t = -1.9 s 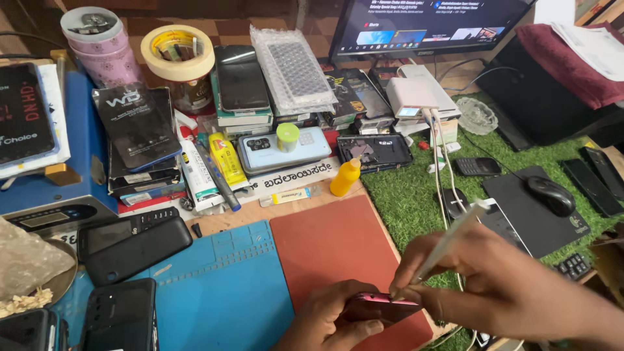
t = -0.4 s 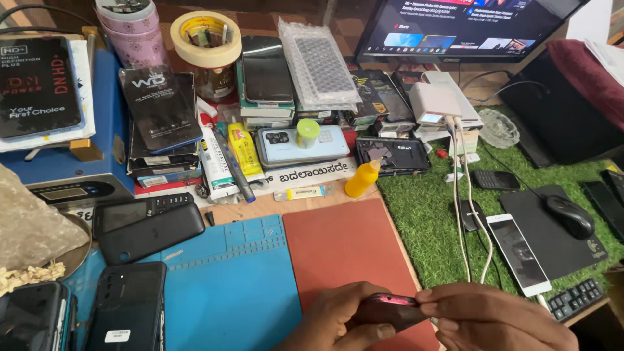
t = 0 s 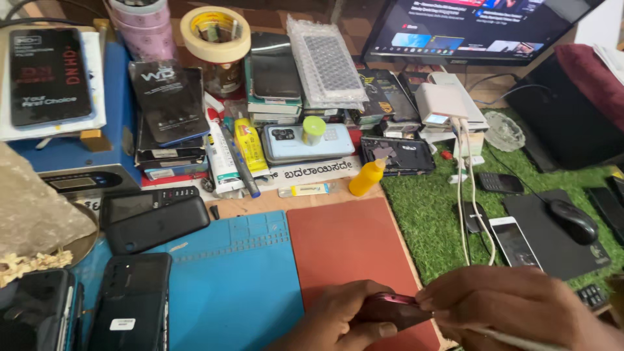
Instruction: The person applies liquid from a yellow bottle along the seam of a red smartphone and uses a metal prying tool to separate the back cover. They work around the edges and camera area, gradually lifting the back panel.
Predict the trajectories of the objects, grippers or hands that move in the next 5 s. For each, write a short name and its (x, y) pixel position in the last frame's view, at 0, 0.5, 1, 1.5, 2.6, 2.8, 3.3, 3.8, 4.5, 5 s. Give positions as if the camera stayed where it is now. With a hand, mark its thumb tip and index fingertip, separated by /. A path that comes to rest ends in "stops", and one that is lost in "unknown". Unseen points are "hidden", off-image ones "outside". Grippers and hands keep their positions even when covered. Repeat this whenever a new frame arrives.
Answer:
silver metal prying tool: (502, 337) (502, 276) (470, 252) (514, 268) (535, 309) (533, 308) (508, 341) (518, 335) (488, 265) (477, 255)
right hand: (452, 329)/(450, 318) (451, 311)/(432, 307) (440, 305)/(431, 300) (455, 309)/(439, 308) (449, 322)/(447, 317) (452, 322)/(448, 317) (440, 322)/(441, 310) (440, 333)/(432, 316) (444, 313)/(430, 305) (443, 304)/(429, 300)

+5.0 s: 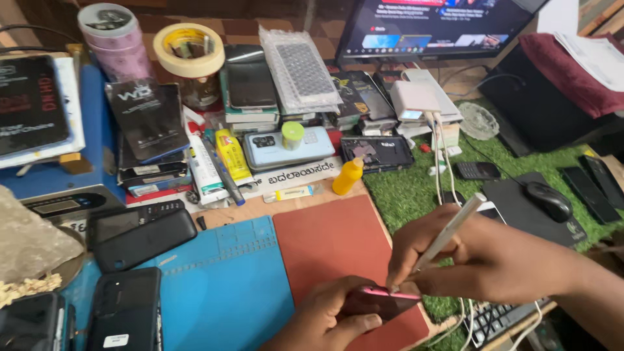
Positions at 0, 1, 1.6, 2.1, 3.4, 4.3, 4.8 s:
red Vivo smartphone: (377, 305) (365, 301) (345, 284) (346, 275) (353, 266) stops
silver metal prying tool: (442, 242) (526, 270) (458, 265) (451, 281) (429, 304) stops
left hand: (375, 323)/(376, 295) (368, 311)/(368, 282) (354, 280)/(333, 234) (350, 264)/(349, 222) (366, 288)/(369, 227) stops
right hand: (413, 291)/(400, 288) (468, 275)/(452, 272) (447, 253)/(429, 257) (422, 275)/(423, 254) (416, 302)/(413, 291) stops

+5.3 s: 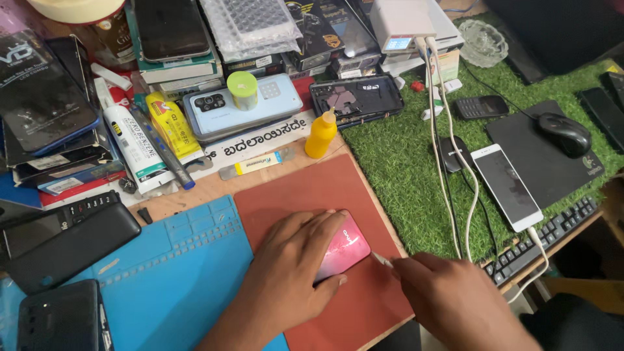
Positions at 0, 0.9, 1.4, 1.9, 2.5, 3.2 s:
silver metal prying tool: (409, 275) (405, 277) (408, 259) (410, 263) (408, 258) (410, 268)
left hand: (339, 279)/(338, 214) (335, 285)/(331, 223) (337, 286)/(331, 230) (337, 286)/(331, 222) (337, 287)/(330, 225) (336, 286)/(330, 219)
right hand: (409, 289)/(395, 268) (406, 289)/(388, 273) (402, 266)/(391, 259) (403, 267)/(391, 261) (397, 261)/(385, 258) (398, 268)/(382, 259)

